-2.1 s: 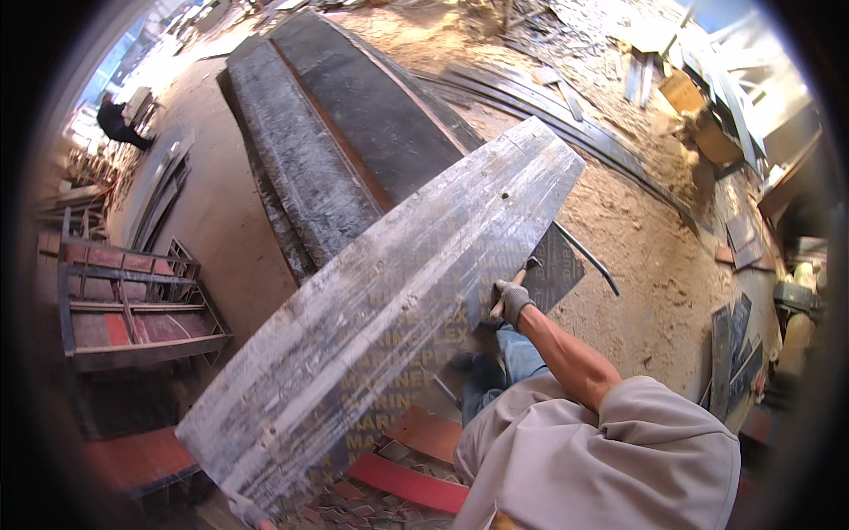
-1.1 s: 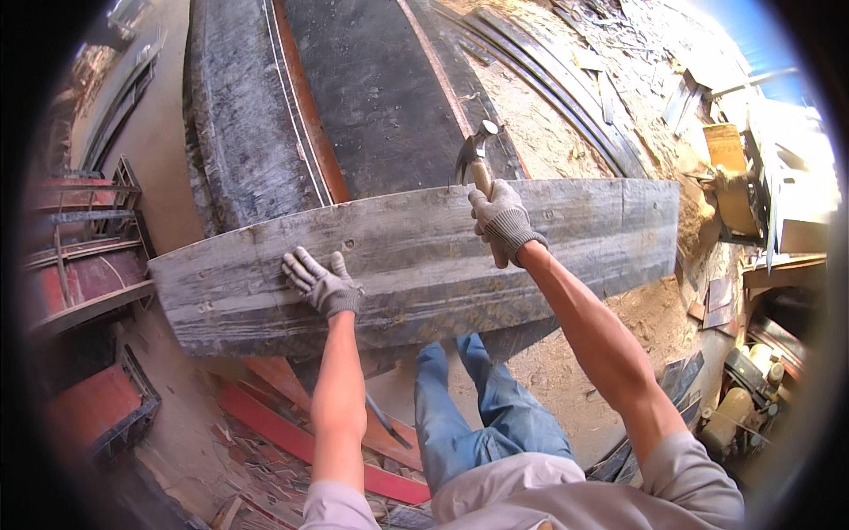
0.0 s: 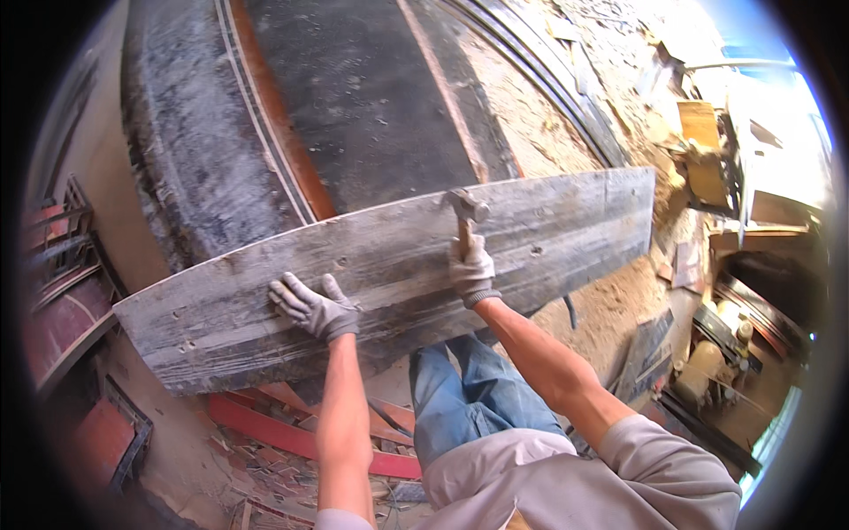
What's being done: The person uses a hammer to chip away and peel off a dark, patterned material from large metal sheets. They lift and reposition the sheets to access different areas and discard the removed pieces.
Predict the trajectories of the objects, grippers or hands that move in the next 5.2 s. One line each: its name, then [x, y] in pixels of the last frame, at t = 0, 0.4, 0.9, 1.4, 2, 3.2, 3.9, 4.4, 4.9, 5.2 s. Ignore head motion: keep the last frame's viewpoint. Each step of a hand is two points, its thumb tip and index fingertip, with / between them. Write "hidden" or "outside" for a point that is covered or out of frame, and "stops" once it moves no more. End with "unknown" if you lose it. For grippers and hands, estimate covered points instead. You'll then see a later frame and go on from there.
long weathered gray plywood board: [405, 276] [462, 259] [477, 249] hidden hidden [487, 244] [476, 245] [475, 239] [464, 244] [457, 247]
claw hammer with wooden handle: [466, 232] [446, 230] [632, 211] [590, 194] [598, 186] [622, 290] [558, 284] [632, 286] [644, 269] [640, 255]
right hand: [453, 240]/[466, 238] [437, 244]/[447, 232] [637, 201]/[623, 215] [601, 180]/[574, 201] [596, 184]/[582, 199] [628, 282]/[611, 287] [557, 274]/[545, 276] [640, 284]/[635, 277] [645, 264]/[649, 260] [639, 248]/[638, 245]

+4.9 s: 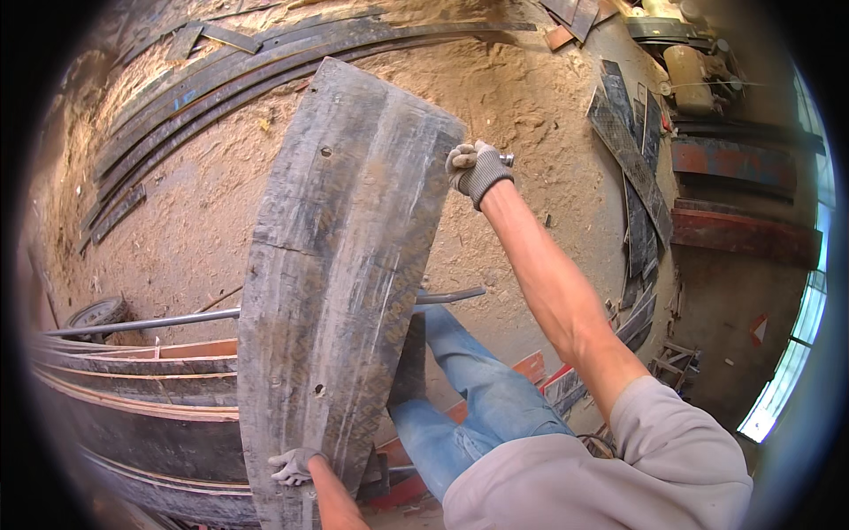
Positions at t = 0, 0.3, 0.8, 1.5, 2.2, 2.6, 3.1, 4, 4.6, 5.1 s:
claw hammer with wooden handle: [480, 160] [454, 154] [394, 137] [482, 134] [471, 158] [478, 180] [500, 191] [491, 227] [525, 212] [524, 236]
left hand: [270, 460]/[272, 477] [269, 461]/[272, 479] [271, 463]/[272, 481] [268, 460]/[272, 478] [269, 462]/[272, 480] [262, 466]/[263, 483] [252, 458]/[250, 474] [228, 413]/[219, 437] stops
right hand: [479, 147]/[471, 148] [447, 142]/[435, 153] [379, 149]/[391, 157] [480, 155]/[493, 142] [485, 174]/[493, 168] [482, 194]/[494, 190] [495, 211]/[504, 216] [489, 239]/[498, 236] [535, 225]/[532, 237] [526, 243]/[530, 250]

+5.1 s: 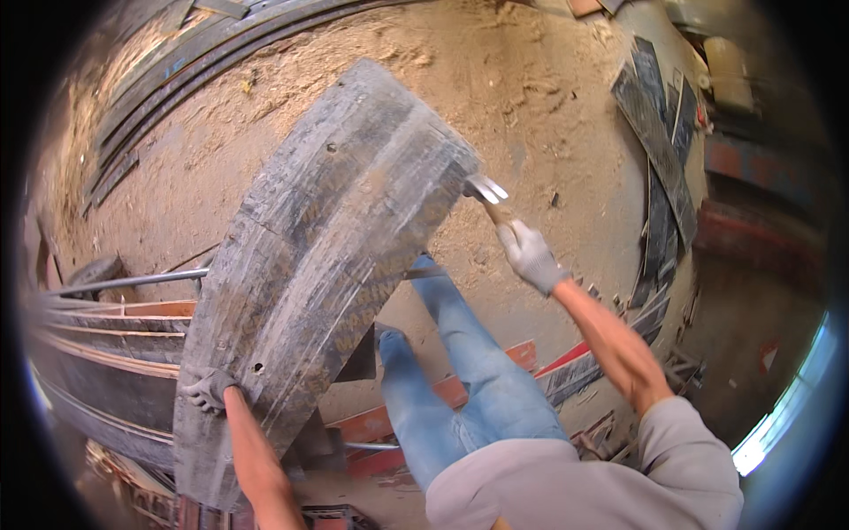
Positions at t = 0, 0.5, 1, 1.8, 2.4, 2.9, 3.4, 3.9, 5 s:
long weathered gray plywood board: [299, 294] [298, 308] [292, 328] [291, 336] [292, 337] [287, 334] [298, 330] [291, 332] [255, 398]
claw hammer with wooden handle: [499, 216] [468, 284] [408, 339] [415, 357] [406, 356] [329, 283] [295, 276] [289, 284] [227, 423]
left hand: [191, 370]/[181, 393] [195, 361]/[188, 388] [318, 400]/[326, 392] [322, 394]/[324, 384] [325, 398]/[328, 386] [304, 402]/[331, 382] [305, 405]/[334, 384] [308, 402]/[335, 382] [300, 442]/[309, 437]
right hand: [498, 226]/[507, 234] [474, 298]/[470, 308] [415, 344]/[418, 357] [415, 375]/[419, 375] [411, 382]/[425, 377] [338, 323]/[345, 329] [297, 296]/[304, 303] [269, 294]/[296, 282] [237, 437]/[248, 426]

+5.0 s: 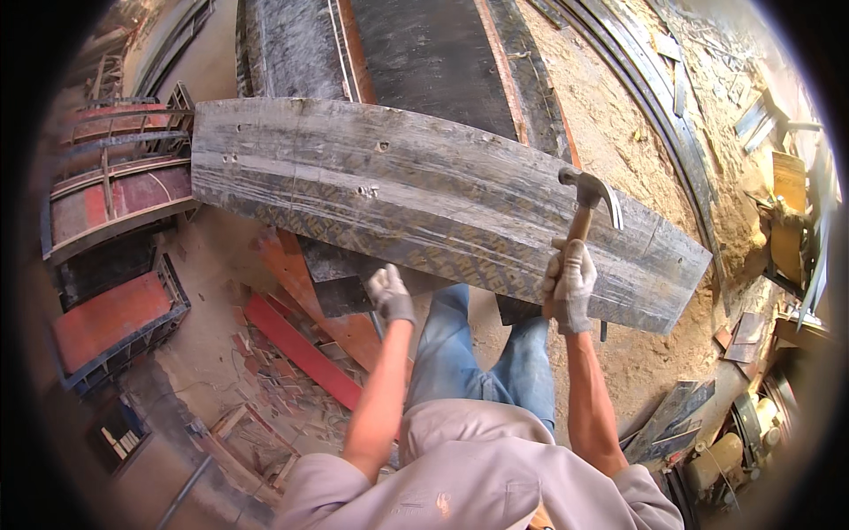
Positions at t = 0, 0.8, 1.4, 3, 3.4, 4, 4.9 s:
long weathered gray plywood board: [424, 199] [442, 202] [432, 209] [524, 249] [528, 243] [453, 264] [484, 265]
claw hammer with wooden handle: [578, 228] [528, 212] [522, 228] [530, 334] [536, 339] [547, 338] [571, 306]
left hand: [390, 264]/[389, 271] [442, 132]/[413, 126] [430, 140]/[402, 134] [472, 181]/[457, 203] [466, 200]/[465, 201] [491, 210]/[481, 214] [482, 230]/[477, 230]
right hand: [581, 244]/[557, 243] [517, 222]/[506, 223] [498, 232]/[492, 228] [525, 321]/[518, 327] [536, 326]/[527, 332] [546, 325]/[537, 333] [550, 306]/[544, 316]

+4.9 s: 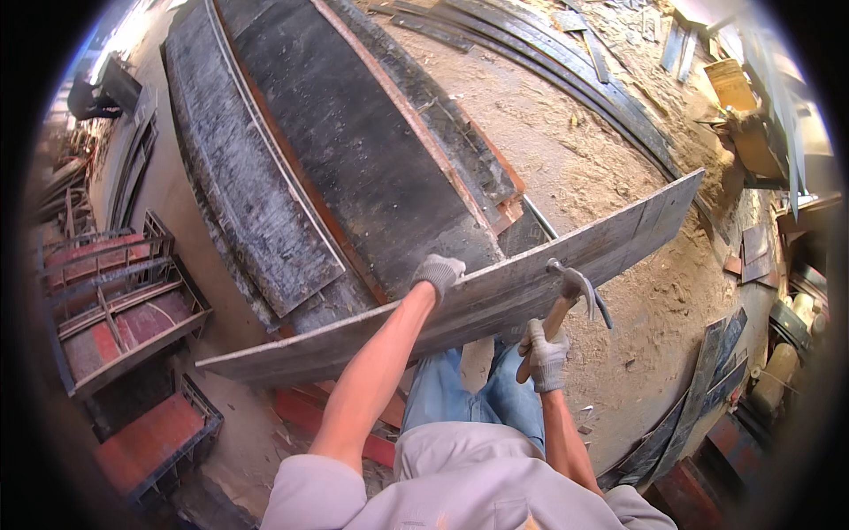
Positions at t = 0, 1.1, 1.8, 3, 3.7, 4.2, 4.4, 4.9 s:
long weathered gray plywood board: [471, 305] [486, 289] [470, 288] [517, 254] [518, 202] [512, 200] [494, 209] [514, 200]
claw hammer with wooden handle: [554, 315] [583, 334] [597, 352] [629, 295] [647, 239] [607, 251] [742, 252] [727, 317]
left hand: [456, 275]/[453, 276] [387, 329]/[397, 335] [370, 374]/[392, 374] [315, 258]/[331, 255] [318, 207]/[329, 204] [308, 213]/[322, 208] [310, 214]/[321, 210] [306, 200]/[322, 196]
right hand: [534, 323]/[533, 333] [567, 335]/[565, 341] [590, 344]/[587, 351] [628, 277]/[616, 285] [657, 237]/[652, 238] [614, 252]/[610, 244] [736, 255]/[734, 261] [719, 324]/[720, 335]

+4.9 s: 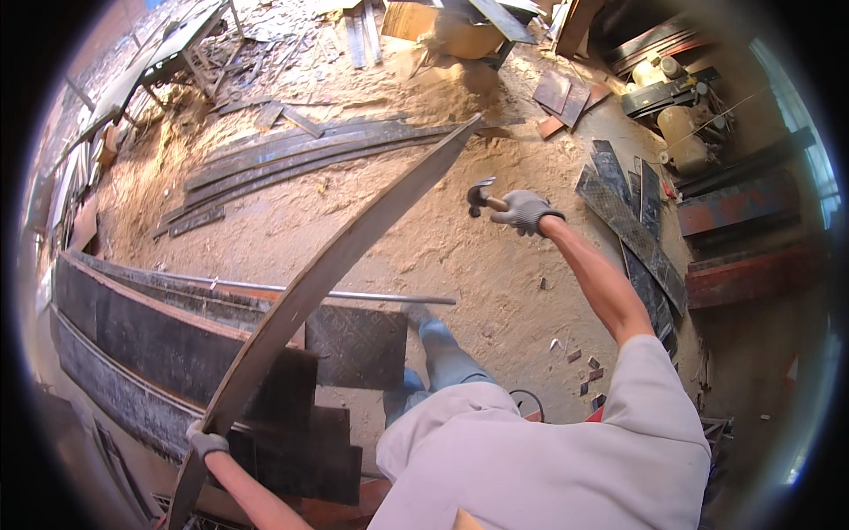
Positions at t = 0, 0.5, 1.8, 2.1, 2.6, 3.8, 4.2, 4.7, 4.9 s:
long weathered gray plywood board: [295, 307] [302, 302] [251, 360] [267, 342] [281, 338] [211, 403] [206, 408] [267, 393] [280, 408]
claw hammer with wooden handle: [499, 204] [474, 161] [540, 201] [527, 207] [395, 360] [219, 433] [302, 355] [411, 308] [421, 344]
left hand: [194, 416]/[200, 407] [187, 421]/[194, 413] [187, 399]/[189, 402] [193, 390]/[191, 391] [179, 403]/[180, 402] [148, 433]/[168, 433] [148, 422]/[172, 425] [180, 460]/[185, 450] [200, 475]/[199, 466]
right hand: [494, 219]/[512, 221] [479, 170]/[497, 168] [521, 220]/[527, 218] [511, 215]/[520, 213] [389, 363]/[389, 372] [214, 428]/[218, 414] [280, 349]/[286, 336] [391, 295]/[400, 291] [402, 331]/[403, 333]

